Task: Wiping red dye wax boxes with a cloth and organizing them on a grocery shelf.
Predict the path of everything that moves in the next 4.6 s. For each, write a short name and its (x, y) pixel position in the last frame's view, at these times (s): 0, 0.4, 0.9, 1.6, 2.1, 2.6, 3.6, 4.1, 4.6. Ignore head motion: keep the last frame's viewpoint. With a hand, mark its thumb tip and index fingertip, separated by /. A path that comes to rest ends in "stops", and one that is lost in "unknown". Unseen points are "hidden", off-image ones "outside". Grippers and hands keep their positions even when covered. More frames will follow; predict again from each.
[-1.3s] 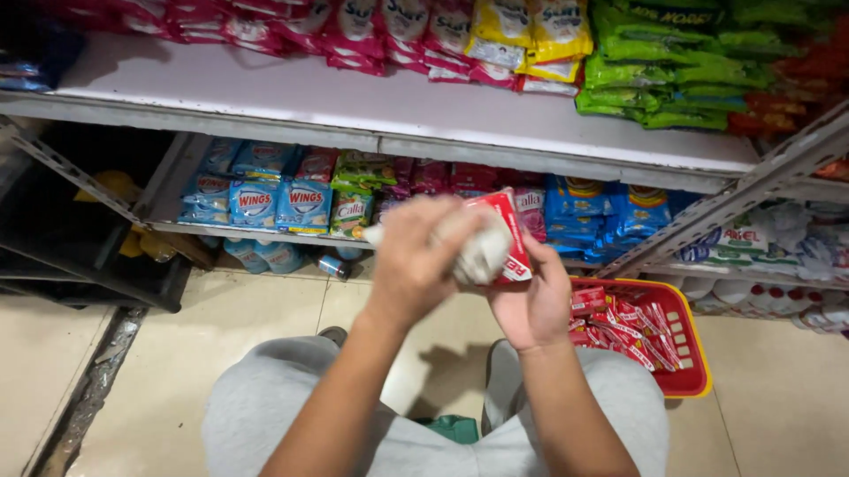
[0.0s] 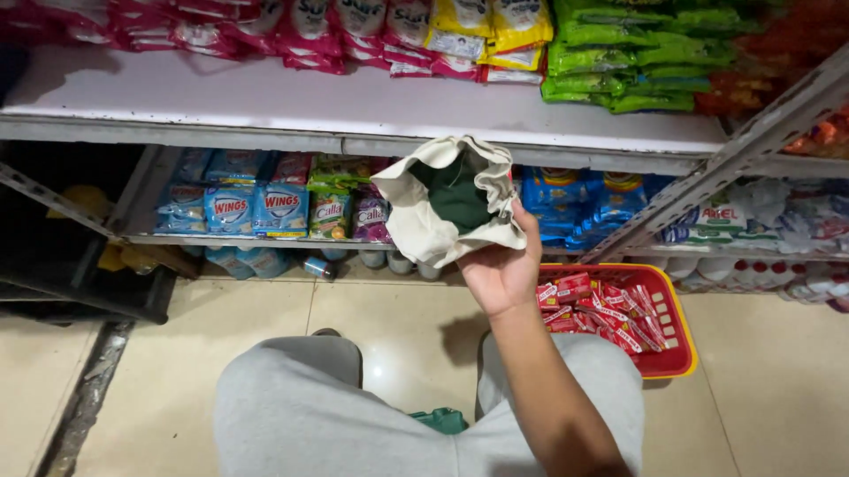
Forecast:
white and dark green cloth: (448, 199) (451, 209) (456, 212) (442, 235) (430, 266) (399, 259) (399, 264) (410, 288) (426, 295)
red dye wax box: hidden hidden hidden hidden (467, 270) (450, 286) (441, 296) (449, 295) (444, 259)
left hand: (352, 213)/(307, 56) (247, 218)/(228, 157) unknown
right hand: (518, 201)/(486, 185) (525, 207)/(487, 188) (529, 212)/(492, 193) (512, 232)/(476, 213) (487, 257)/(462, 233) (480, 268)/(465, 238) (464, 269)/(445, 241) stops

